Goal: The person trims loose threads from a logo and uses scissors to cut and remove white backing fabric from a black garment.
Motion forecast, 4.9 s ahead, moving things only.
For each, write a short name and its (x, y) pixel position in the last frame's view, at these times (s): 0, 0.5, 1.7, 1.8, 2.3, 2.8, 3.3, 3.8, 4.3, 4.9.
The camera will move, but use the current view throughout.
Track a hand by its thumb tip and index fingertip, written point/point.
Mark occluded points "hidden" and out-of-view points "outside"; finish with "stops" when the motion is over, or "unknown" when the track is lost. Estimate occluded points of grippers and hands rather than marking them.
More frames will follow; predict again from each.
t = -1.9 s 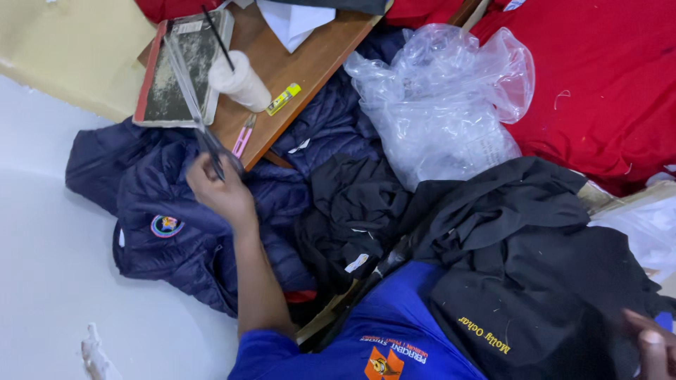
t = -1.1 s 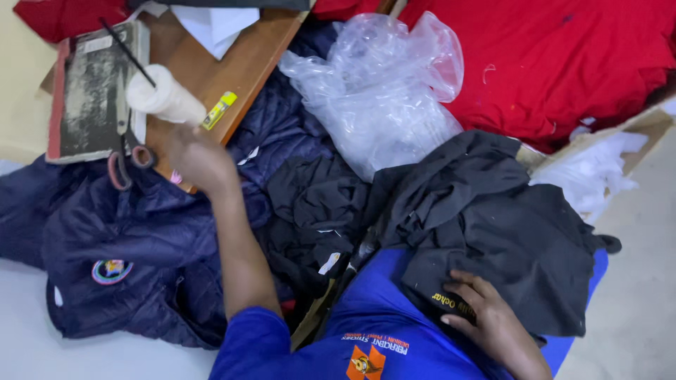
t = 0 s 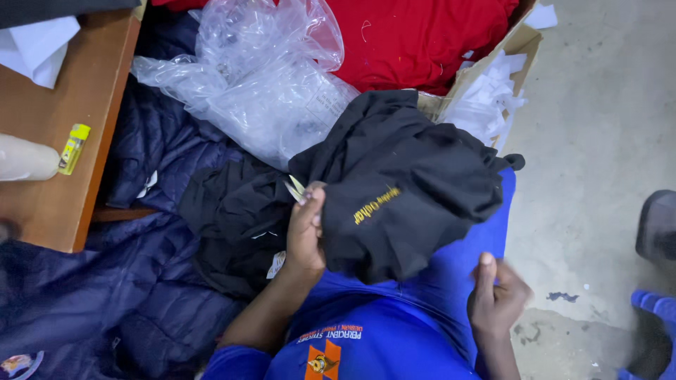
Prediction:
pink thread snips: (299, 192) (375, 268) (214, 235) (288, 252) (356, 223) (423, 195) (404, 223) (391, 243) (335, 200) (230, 119)
black garment with yellow embroidered name: (407, 190) (433, 195) (430, 168) stops
black shirt with gold leaf logo: (232, 206) (232, 206) (229, 203) (251, 225) (398, 227) (363, 208) (396, 206) (416, 230) (367, 210) (375, 163)
left hand: (330, 197)/(327, 202) (402, 271)/(393, 271) (251, 227)/(248, 215) (315, 258)/(317, 239) (379, 233)/(382, 210) (426, 197)/(427, 184) (328, 205)/(334, 201) (407, 271)/(404, 239) (231, 169)/(259, 166) (234, 96)/(243, 82)
right hand: (479, 255)/(468, 278) (490, 227)/(480, 211) (354, 265)/(355, 231) (331, 266)/(333, 214) (452, 200)/(465, 185) (474, 222)/(472, 190) (522, 209)/(513, 191) (539, 231)/(526, 197) (522, 216)/(508, 200) (510, 134)/(517, 131)

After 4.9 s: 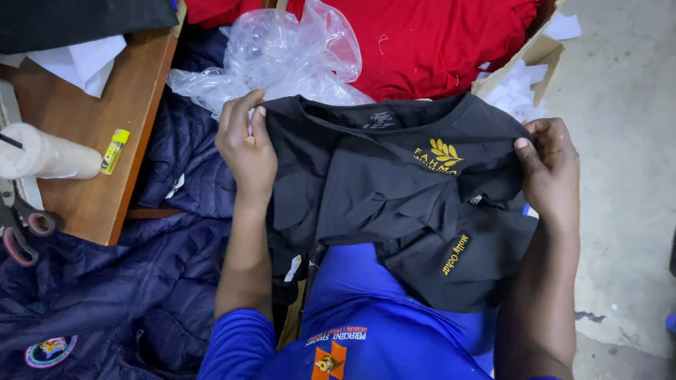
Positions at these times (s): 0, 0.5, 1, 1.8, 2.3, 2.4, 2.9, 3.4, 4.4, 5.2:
pink thread snips: (250, 127) hidden hidden (280, 231) (226, 219) (249, 225) (357, 220) (279, 170) (205, 206) hidden
black garment with yellow embroidered name: (465, 259) (465, 259) (465, 259) (465, 259) (465, 259) (465, 259) (465, 259) (465, 259) (438, 202) (431, 200)
black shirt with gold leaf logo: (386, 169) (382, 203) (344, 208) (227, 146) stops
black shirt with white-backed logo: (285, 269) (285, 269) (285, 269) (285, 269) (259, 260) (276, 263) (395, 211) (362, 205) (265, 227) (290, 219)
left hand: (255, 106)/(263, 93) (415, 243)/(413, 205) (303, 227)/(288, 188) (287, 243)/(274, 242) (263, 245)/(268, 228) (290, 259)/(301, 233) (367, 237)/(367, 202) (303, 162)/(298, 153) (212, 214)/(198, 201) (412, 247)/(396, 238)
right hand: (520, 141)/(527, 138) (400, 206)/(405, 174) (431, 212)/(433, 163) (417, 223)/(411, 206) (372, 260)/(366, 230) (356, 274)/(352, 222) (458, 210)/(460, 197) (435, 201)/(432, 230) (528, 222)/(540, 217) (445, 254)/(438, 239)

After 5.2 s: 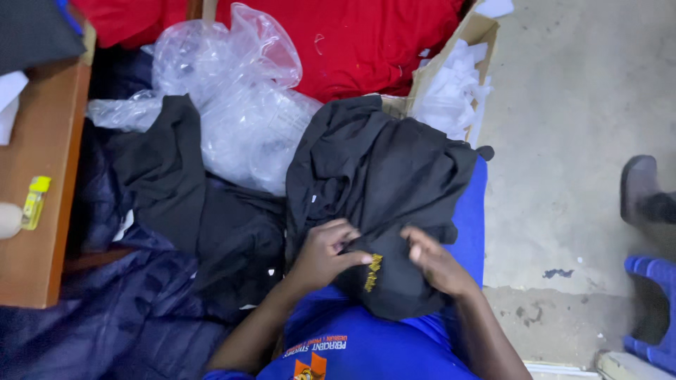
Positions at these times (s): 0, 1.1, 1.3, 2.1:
pink thread snips: hidden (263, 215) (272, 215) (374, 222)
black garment with yellow embroidered name: (386, 201) (377, 193) stops
left hand: (371, 255)/(355, 247) (274, 206)/(284, 212) (288, 203)/(292, 206) (381, 238)/(380, 206)
right hand: (409, 251)/(402, 236) (412, 290)/(422, 256) (405, 288)/(419, 278) (428, 237)/(428, 227)

